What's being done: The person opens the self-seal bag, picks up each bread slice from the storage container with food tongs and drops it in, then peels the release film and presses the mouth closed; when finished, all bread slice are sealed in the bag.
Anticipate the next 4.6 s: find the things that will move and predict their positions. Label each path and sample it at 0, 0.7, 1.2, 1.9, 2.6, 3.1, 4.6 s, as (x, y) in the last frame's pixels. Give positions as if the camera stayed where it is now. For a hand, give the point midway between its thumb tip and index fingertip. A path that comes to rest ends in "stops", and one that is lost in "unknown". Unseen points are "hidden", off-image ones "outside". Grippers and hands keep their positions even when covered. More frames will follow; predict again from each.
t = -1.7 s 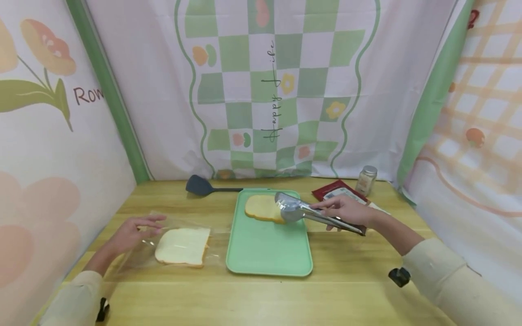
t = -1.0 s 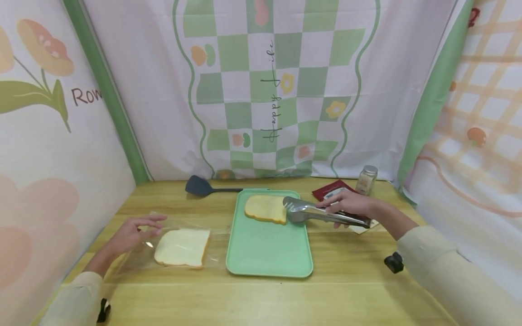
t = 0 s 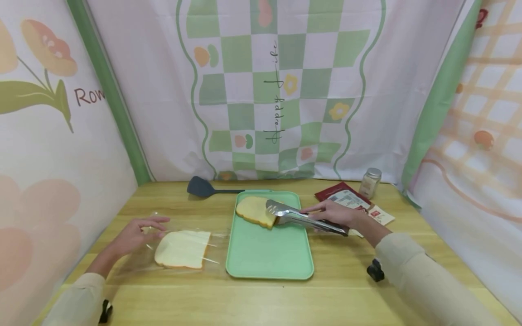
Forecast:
metal food tongs: (305, 218) (306, 227) (306, 232) (307, 249) (291, 245) (281, 241) (238, 245)
yellow bread slice: (257, 211) (260, 213) (256, 216) (244, 242) (232, 252) (223, 244) (183, 243)
left hand: (176, 232) (177, 233) (172, 229) (166, 224) stops
right hand: (316, 215) (315, 223) (318, 229) (319, 248) (304, 242) (294, 239) (251, 243)

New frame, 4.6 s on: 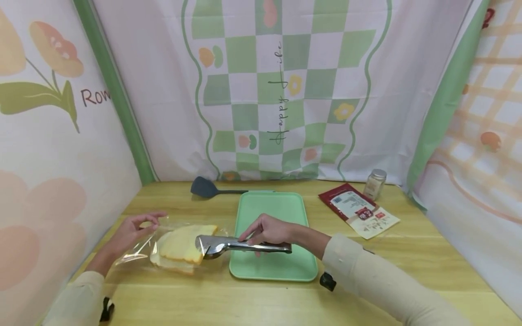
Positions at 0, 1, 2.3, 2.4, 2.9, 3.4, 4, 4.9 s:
metal food tongs: (242, 245) (232, 249) (249, 252) (256, 251) (308, 240) (351, 238) (369, 240) (369, 241)
clear self-seal bag: (175, 247) (175, 247) (178, 249) (178, 248) (180, 250) (180, 250) (181, 252) (184, 253)
left hand: (170, 227) (170, 226) (172, 225) (172, 225) (175, 229) (176, 233) (192, 225) (199, 233)
right hand: (255, 244) (245, 247) (266, 251) (274, 250) (326, 242) (365, 237) (381, 238) (381, 243)

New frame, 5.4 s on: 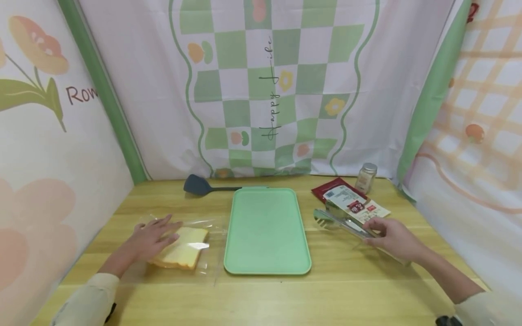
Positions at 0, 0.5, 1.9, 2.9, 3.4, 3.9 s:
left hand: (190, 230) (184, 224) (202, 283) (204, 288) (198, 249) (149, 220)
right hand: (373, 236) (370, 235) (235, 213) stops

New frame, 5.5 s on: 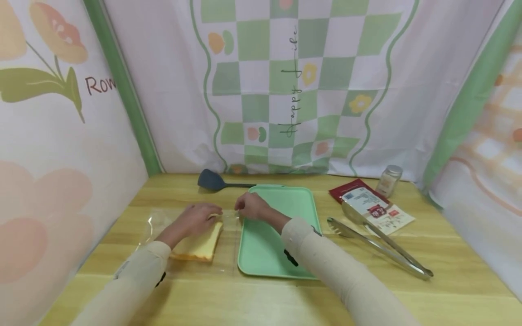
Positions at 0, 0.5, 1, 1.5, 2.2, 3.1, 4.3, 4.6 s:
left hand: (232, 216) (238, 216) stops

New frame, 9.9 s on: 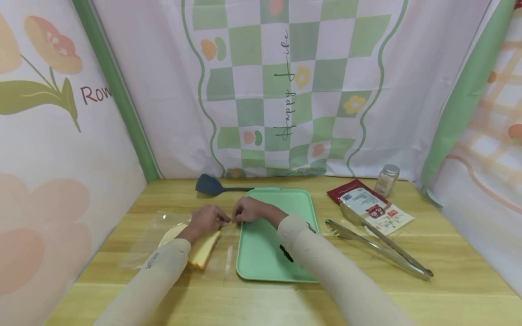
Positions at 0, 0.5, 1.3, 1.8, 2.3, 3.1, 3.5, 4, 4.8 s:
thin release film strip: hidden hidden hidden hidden (233, 225) (237, 229) (243, 243) (262, 266) (369, 217)
right hand: (246, 219) (246, 222) (252, 220) (248, 221) (251, 221) (255, 235) (264, 252) (287, 281) (391, 221)

